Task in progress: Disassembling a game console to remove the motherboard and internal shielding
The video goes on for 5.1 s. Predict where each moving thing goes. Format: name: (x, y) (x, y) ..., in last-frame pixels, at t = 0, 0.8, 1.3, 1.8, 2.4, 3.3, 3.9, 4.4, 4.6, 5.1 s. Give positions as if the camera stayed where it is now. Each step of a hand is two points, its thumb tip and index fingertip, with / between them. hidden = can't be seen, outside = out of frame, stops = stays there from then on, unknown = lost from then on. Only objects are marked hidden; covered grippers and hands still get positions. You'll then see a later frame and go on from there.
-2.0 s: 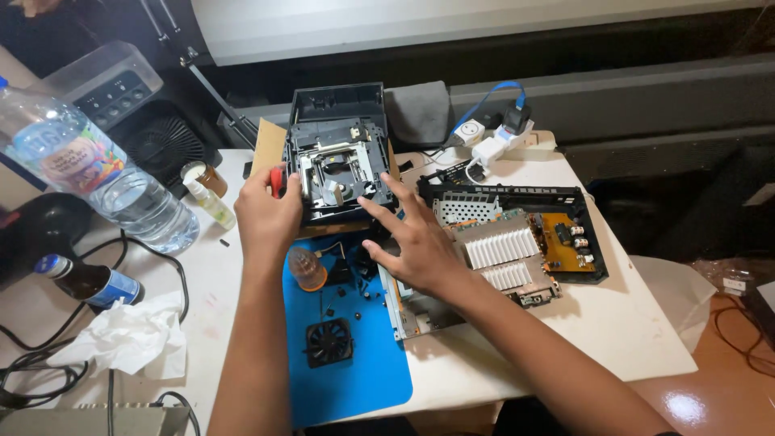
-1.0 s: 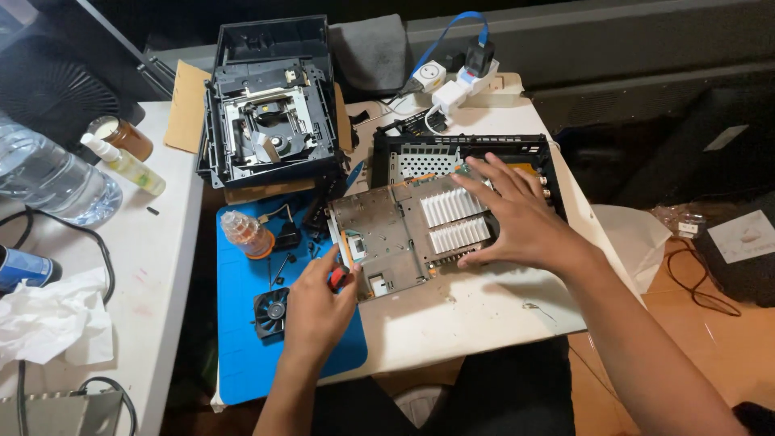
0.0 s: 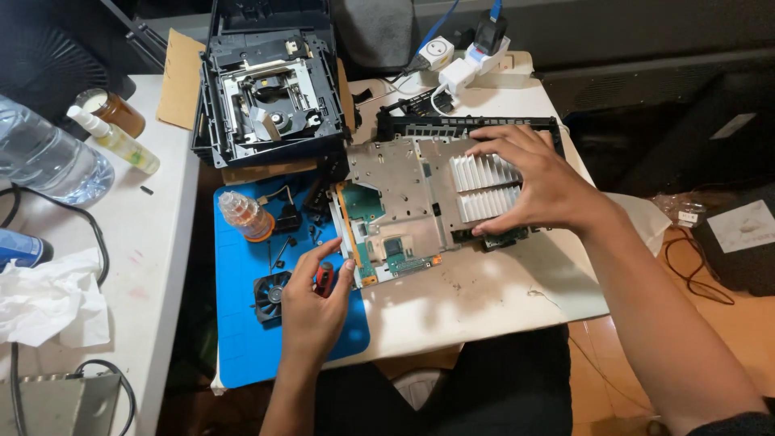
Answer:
red-handled screwdriver: (323, 277) (324, 306) (318, 326) (316, 325) (310, 331) (339, 295) (354, 281) (360, 275) (366, 266) (351, 257)
metal shield with finned heatsink: (436, 188) (410, 284) (407, 301) (407, 303) (402, 307) (418, 278) (413, 284) (426, 302) stops
green motherboard: (400, 230) (400, 230) (425, 201) (435, 203) (441, 196) (560, 119) (516, 139) (535, 148) (515, 176) (488, 205)
perforated silver shielding plate: hidden hidden hidden hidden hidden (464, 95) (418, 121) (440, 128) (420, 166) (395, 203)
left hand: (350, 262)/(342, 238) (355, 297)/(347, 320) (349, 317)/(347, 339) (347, 318)/(343, 336) (339, 325)/(329, 343) (368, 290)/(349, 312) (381, 281)/(353, 302) (374, 274)/(366, 266) (381, 263)/(382, 251) (374, 243)/(382, 240)
right hand: (483, 237)/(468, 156) (472, 243)/(462, 191) (483, 175)/(492, 178) (482, 181)/(495, 161) (492, 173)/(497, 157) (628, 134)/(639, 97) (579, 146)/(580, 138) (597, 157)/(595, 154) (578, 172)/(576, 166) (551, 191)/(552, 188)

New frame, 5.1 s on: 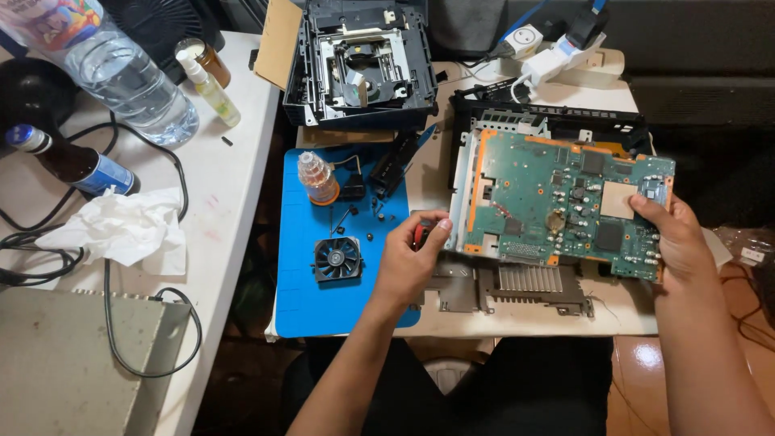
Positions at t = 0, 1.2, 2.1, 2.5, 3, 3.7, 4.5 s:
green motherboard: (567, 203) (546, 219) (546, 220) (548, 219) (535, 224) (535, 218) (531, 216)
perforated silver shielding plate: (466, 188) (445, 201) (437, 200) (435, 201) (435, 210) (439, 205) (429, 201)
left hand: (448, 223)/(453, 222) (441, 229)/(438, 209) (446, 234)/(432, 215) (448, 232)/(437, 217) (459, 226)/(457, 235) (461, 211)/(454, 236) (439, 222)/(444, 214)
right hand: (633, 200)/(632, 197) (602, 218)/(617, 197) (617, 219)/(628, 203) (620, 219)/(632, 201) (594, 197)/(611, 181) (463, 289)/(471, 225) (436, 290)/(467, 232)

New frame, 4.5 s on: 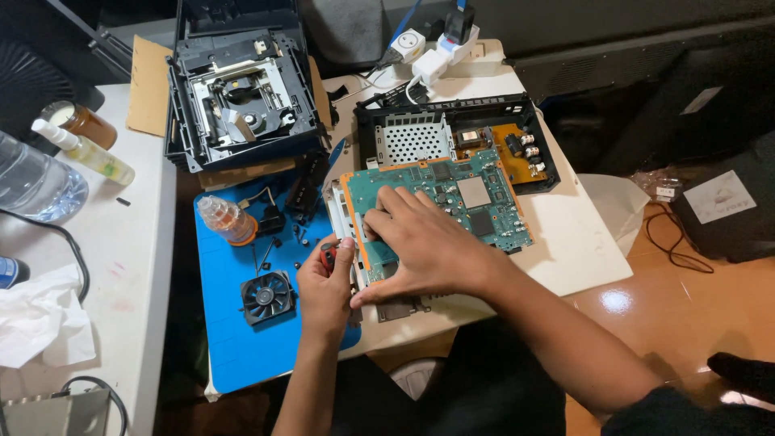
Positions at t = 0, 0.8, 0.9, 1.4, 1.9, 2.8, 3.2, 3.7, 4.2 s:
red-handled screwdriver: (329, 256) (322, 254) (332, 249) (339, 243) (342, 249) (338, 252) (341, 256) (344, 251) (343, 250)
left hand: (353, 236)/(358, 227) (345, 235)/(345, 227) (353, 231)/(356, 224) (361, 231)/(367, 227) (365, 237)/(364, 214) (364, 240)/(352, 217) (368, 246)/(353, 215) stops
right hand: (359, 305)/(378, 241) (366, 259)/(382, 239) (366, 261)/(382, 239) (511, 168)/(508, 153) (524, 172)/(519, 155) (536, 239)/(532, 218) (531, 235)/(533, 212) (540, 235)/(535, 215) (542, 209)/(545, 210)

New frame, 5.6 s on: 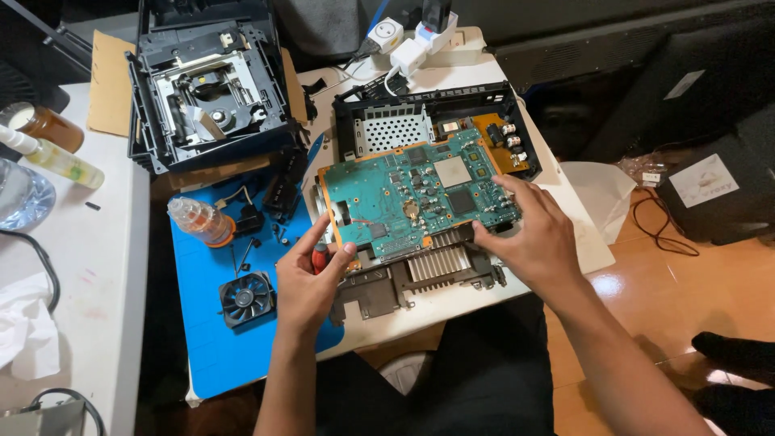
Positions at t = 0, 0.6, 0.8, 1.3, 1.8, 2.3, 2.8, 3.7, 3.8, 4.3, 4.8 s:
red-handled screwdriver: (320, 259) (317, 254) (314, 257) (313, 261) (315, 269) (302, 255) (310, 250) (313, 257) (311, 256) (312, 245) (301, 249)
green motherboard: (418, 197) (414, 189) (410, 192) (412, 194) (427, 202) (405, 207) (406, 201) (403, 212) (400, 211) (397, 196) (397, 196)
perforated silver shielding plate: hidden hidden hidden hidden (415, 165) (393, 198) (394, 185) (397, 197) (396, 198) (389, 170) (389, 167)
left hand: (349, 249)/(326, 214) (350, 245)/(323, 209) (346, 248)/(318, 212) (347, 255)/(321, 218) (352, 260)/(333, 232) (330, 232)/(322, 230) (349, 234)/(330, 243) (347, 235)/(331, 237) (346, 231)/(329, 232) (345, 227)/(323, 211) (321, 231)/(307, 212)
right hand: (478, 228)/(495, 181) (469, 229)/(509, 196) (465, 224)/(511, 169) (508, 120)/(490, 115) (566, 130)/(540, 106) (531, 161)/(501, 118) (514, 156)/(522, 133) (478, 178)/(517, 151) (473, 177)/(513, 146) (501, 161)/(508, 137) (499, 153)/(510, 136)

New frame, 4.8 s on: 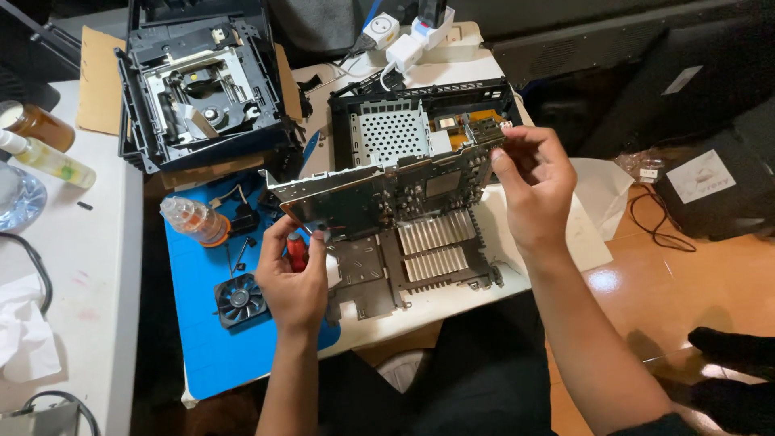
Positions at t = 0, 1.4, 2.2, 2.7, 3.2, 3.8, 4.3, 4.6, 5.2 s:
red-handled screwdriver: (297, 251) (314, 185) (483, 181) (484, 177) (490, 166) (479, 168) (479, 178) stops
green motherboard: (394, 196) (430, 175) (416, 175) stops
perforated silver shielding plate: (385, 167) (427, 137) (417, 133) (417, 138) (418, 129) (414, 133) (412, 142) (416, 125) (413, 139)
left hand: (317, 232)/(302, 213) (336, 177)/(323, 143) (496, 160)/(490, 129) (497, 165)/(489, 135) (504, 160)/(486, 130) (500, 162)/(485, 134) (497, 167)/(481, 144) (501, 160)/(480, 133) (503, 163)/(479, 143)
right hand: (496, 153)/(507, 135) (549, 131)/(531, 116) (530, 107)/(507, 100) (529, 117)/(511, 105) (537, 117)/(506, 108) (533, 123)/(509, 115) (531, 129)/(514, 123) (532, 136)/(534, 134) (545, 150)/(527, 137)

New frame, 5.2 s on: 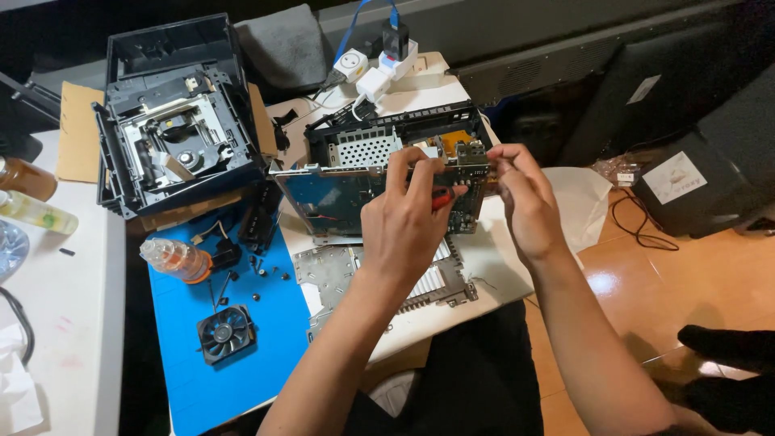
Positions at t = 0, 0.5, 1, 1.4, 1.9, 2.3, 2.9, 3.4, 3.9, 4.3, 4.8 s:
red-handled screwdriver: (442, 199) (452, 219) (438, 263) (438, 297) (439, 320) (434, 332) (421, 335) (419, 334) (391, 313) (365, 294) (329, 268)
green motherboard: (381, 201) (380, 209) (371, 228) (382, 255) (382, 267) (378, 277) (374, 274) (374, 273) (375, 273) (373, 263) (380, 216)
perforated silver shielding plate: (378, 168) (380, 163) (372, 195) (377, 199) (382, 210) (380, 211) (443, 134) (421, 146) (413, 150) stops
left hand: (461, 186)/(437, 169) (458, 215)/(449, 189) (452, 238)/(440, 230) (412, 294)/(440, 264) (421, 299)/(443, 286) (421, 313)/(439, 293) (418, 314)/(428, 297) (412, 318)/(426, 299) (405, 319)/(425, 300) (399, 303)/(424, 288) (342, 224)/(344, 216)
right hand: (501, 170)/(485, 159) (464, 177)/(462, 168) (466, 183)/(472, 174) (470, 187)/(476, 180) (478, 194)/(485, 185) (478, 191)/(489, 182) (522, 132)/(526, 110) (479, 112)/(484, 95) (485, 118)/(485, 100) (471, 164)/(468, 134) (456, 215)/(450, 211)

